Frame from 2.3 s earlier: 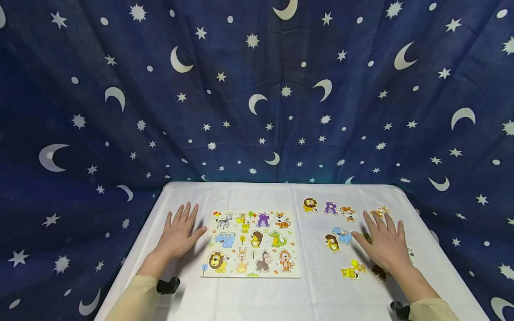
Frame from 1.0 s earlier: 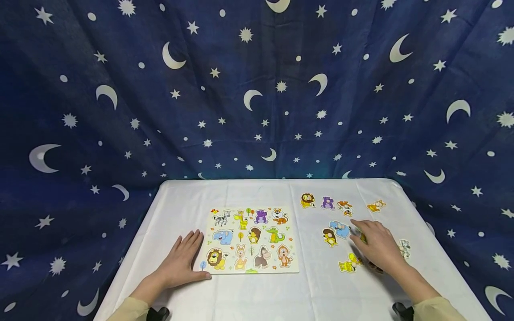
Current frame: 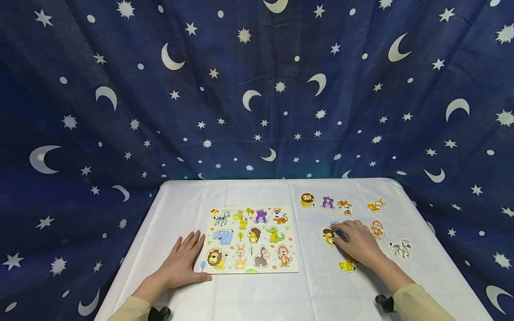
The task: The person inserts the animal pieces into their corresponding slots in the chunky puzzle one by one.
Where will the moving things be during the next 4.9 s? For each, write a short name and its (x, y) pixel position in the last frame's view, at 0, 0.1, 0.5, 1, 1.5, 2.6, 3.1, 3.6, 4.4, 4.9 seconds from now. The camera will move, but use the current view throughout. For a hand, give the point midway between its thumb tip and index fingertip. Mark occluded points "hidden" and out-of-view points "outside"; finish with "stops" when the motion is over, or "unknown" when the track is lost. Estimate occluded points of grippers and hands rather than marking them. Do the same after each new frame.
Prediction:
brown hedgehog puzzle piece: (328, 236) (328, 236) (328, 236) (329, 237) (329, 237) (326, 234) (312, 229) (290, 229) (258, 234) (255, 235)
right hand: (335, 234) (335, 234) (333, 236) (332, 237) (332, 237) (330, 234) (315, 229) (292, 227) (262, 233) (256, 234)

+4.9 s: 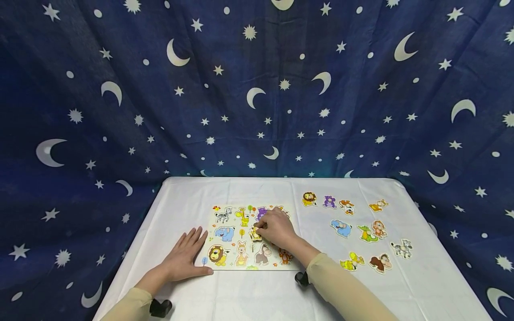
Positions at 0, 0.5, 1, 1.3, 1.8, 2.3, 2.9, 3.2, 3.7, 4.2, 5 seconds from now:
right hand: (258, 231) (257, 233) (257, 234) (257, 234) (257, 233) (257, 234) (257, 232) (263, 227) (290, 218) (324, 211) (348, 216)

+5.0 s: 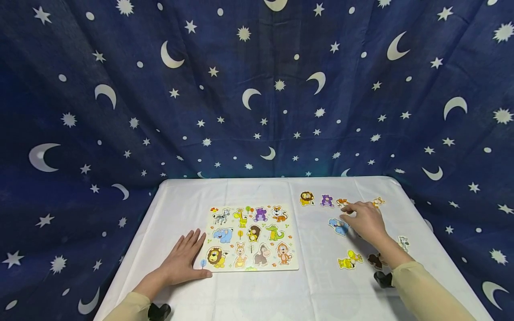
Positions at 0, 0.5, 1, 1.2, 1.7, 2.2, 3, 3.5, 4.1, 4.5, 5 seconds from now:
blue elephant puzzle piece: (339, 226) (339, 226) (338, 226) (337, 226) (337, 226) (337, 226) (336, 225) (335, 225) (323, 218) (302, 216) (275, 216)
right hand: (345, 215) (345, 221) (344, 225) (344, 225) (343, 227) (342, 226) (342, 227) (342, 226) (329, 219) (307, 217) (279, 217)

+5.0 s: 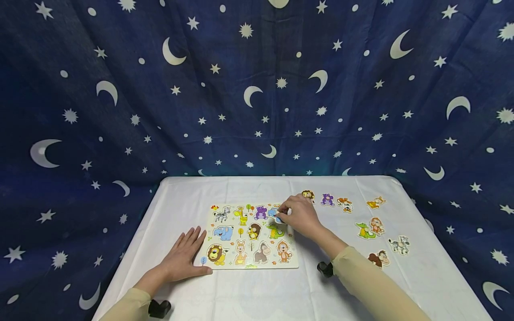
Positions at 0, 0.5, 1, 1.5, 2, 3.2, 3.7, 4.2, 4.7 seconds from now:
blue elephant puzzle piece: (275, 215) (250, 220) (236, 224) (226, 229) (222, 232) stops
right hand: (279, 216) (253, 221) (239, 224) (229, 228) (225, 231) (223, 233) (224, 233) (223, 231) (237, 220)

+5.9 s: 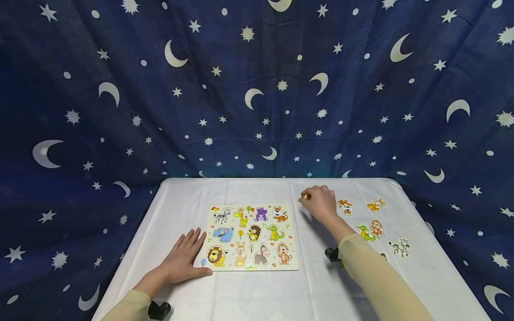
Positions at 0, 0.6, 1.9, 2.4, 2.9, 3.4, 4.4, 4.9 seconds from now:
yellow lion puzzle piece: (307, 197) (307, 197) (307, 198) (306, 199) (306, 199) (306, 199) (297, 195) (280, 200)
right hand: (302, 198) (312, 198) (313, 200) (313, 199) (314, 198) (314, 199) (304, 195) (286, 200)

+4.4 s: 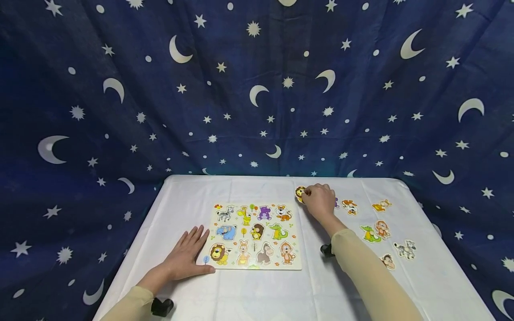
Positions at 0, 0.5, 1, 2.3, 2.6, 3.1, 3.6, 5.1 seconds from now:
yellow lion puzzle piece: (301, 194) (284, 199) (261, 213) (219, 249) (218, 252) stops
right hand: (308, 194) (290, 199) (265, 213) (223, 249) (221, 251) (220, 253) (221, 255) (225, 245)

